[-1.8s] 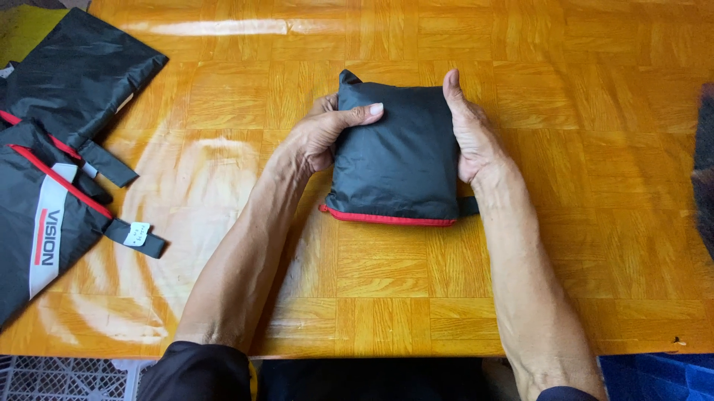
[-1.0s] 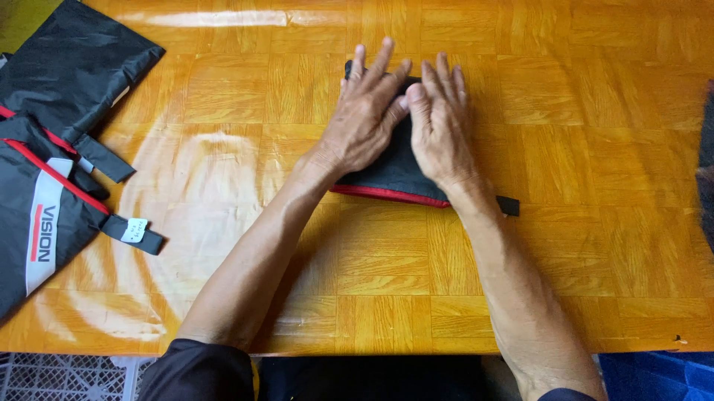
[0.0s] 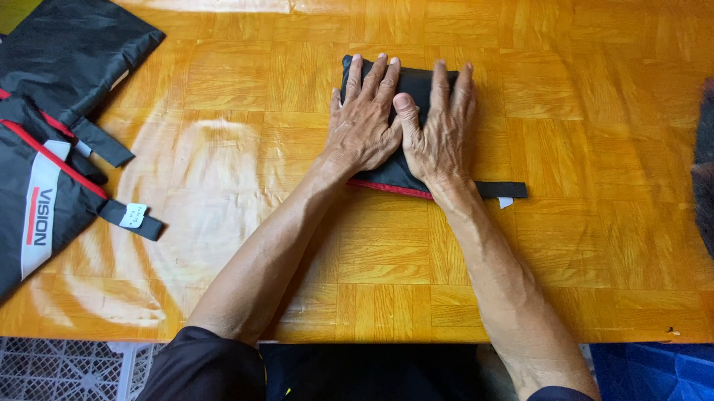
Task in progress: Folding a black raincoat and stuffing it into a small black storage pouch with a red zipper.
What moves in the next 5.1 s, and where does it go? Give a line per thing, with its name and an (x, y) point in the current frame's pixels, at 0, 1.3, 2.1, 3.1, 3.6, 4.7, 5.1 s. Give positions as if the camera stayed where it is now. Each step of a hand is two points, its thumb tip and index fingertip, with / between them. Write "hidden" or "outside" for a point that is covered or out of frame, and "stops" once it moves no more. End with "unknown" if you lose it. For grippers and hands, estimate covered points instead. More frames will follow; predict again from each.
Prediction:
stuffed black pouch with red zipper: (402, 128) (420, 141) (418, 139) (420, 135) (424, 137) (460, 90) (443, 105)
left hand: (409, 105)/(396, 63) (416, 131)/(422, 85) (435, 149)/(430, 89) (439, 145)/(390, 95) (452, 156)/(459, 97) (425, 123)/(392, 23) (441, 133)/(436, 85)
right hand: (400, 103)/(433, 66) (440, 82)/(446, 60) (423, 98)/(438, 72) (446, 112)/(467, 87) (476, 97)/(458, 109) (432, 134)/(437, 97) (478, 87)/(488, 62)

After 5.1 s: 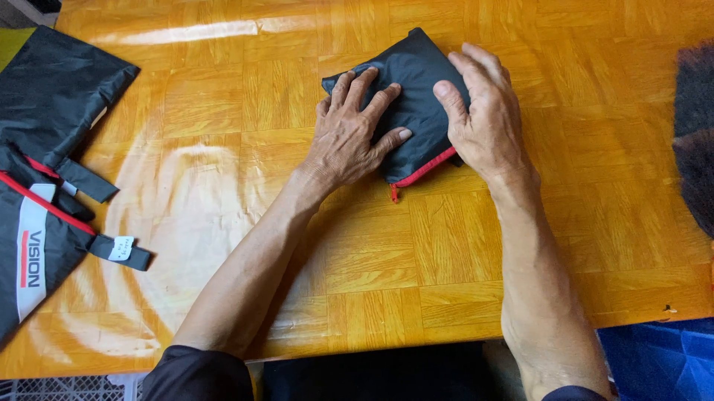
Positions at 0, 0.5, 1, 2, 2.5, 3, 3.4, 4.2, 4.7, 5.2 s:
stuffed black pouch with red zipper: (406, 107) (383, 136) (385, 135) (382, 116) (380, 113) stops
left hand: (408, 135)/(398, 88) (411, 151)/(403, 84) (414, 157)/(401, 85) (412, 163)/(431, 94) (422, 158)/(428, 93) (422, 139)/(433, 99) (415, 151)/(404, 111) (382, 179)/(348, 163) stops
right hand: (435, 86)/(443, 60) (401, 115)/(403, 84) (418, 112)/(423, 82) (427, 168)/(425, 170) (435, 163)/(426, 157) (435, 166)/(433, 164) (434, 170)/(434, 173) (423, 179)/(425, 172) (375, 204)/(394, 199) (385, 203)/(393, 200)

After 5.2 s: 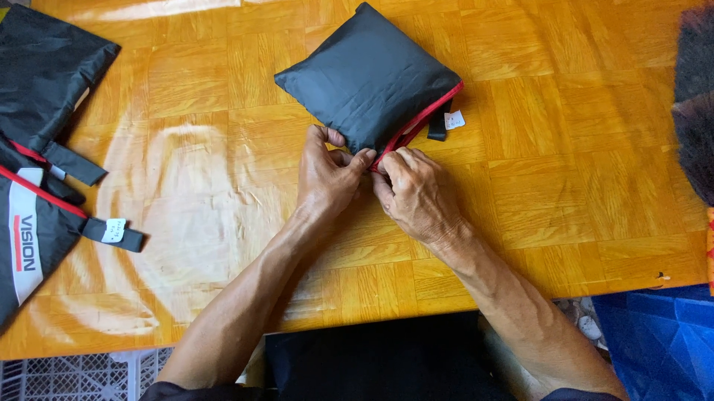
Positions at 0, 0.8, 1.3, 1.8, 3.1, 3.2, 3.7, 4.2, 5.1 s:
stuffed black pouch with red zipper: (369, 82) (369, 83) (386, 89) (384, 89) (389, 145) (389, 147) (386, 142) (371, 142) (364, 153)
left hand: (370, 152)/(343, 141) (365, 157)/(343, 143) (360, 160)/(342, 144) (342, 154)/(330, 140) (314, 113)/(336, 115) (311, 98)/(326, 108) (333, 103)/(330, 108) (313, 100)/(300, 100) (378, 134)/(329, 95)
right hand: (378, 178)/(385, 175) (390, 162)/(402, 166) (431, 143)/(443, 149) (464, 139)/(475, 145) (360, 122)/(356, 101) (363, 124)/(355, 103) (387, 94)/(416, 72) (376, 98)/(397, 93) (343, 131)/(351, 95)

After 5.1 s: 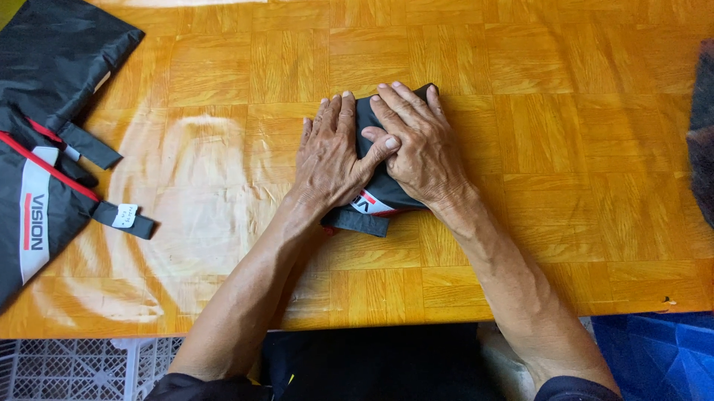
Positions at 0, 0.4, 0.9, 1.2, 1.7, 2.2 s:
stuffed black pouch with red zipper: (382, 156) (382, 154) (383, 155) (386, 155) (382, 139) (378, 143)
left hand: (399, 138)/(351, 96) (403, 152)/(372, 96) (402, 152)/(364, 93) (385, 136)/(348, 78) (335, 96)/(275, 86) (361, 126)/(311, 106)
right hand: (363, 132)/(374, 98) (362, 127)/(369, 102) (370, 124)/(398, 88) (372, 120)/(399, 86) (405, 103)/(441, 99) (405, 99)/(431, 75)

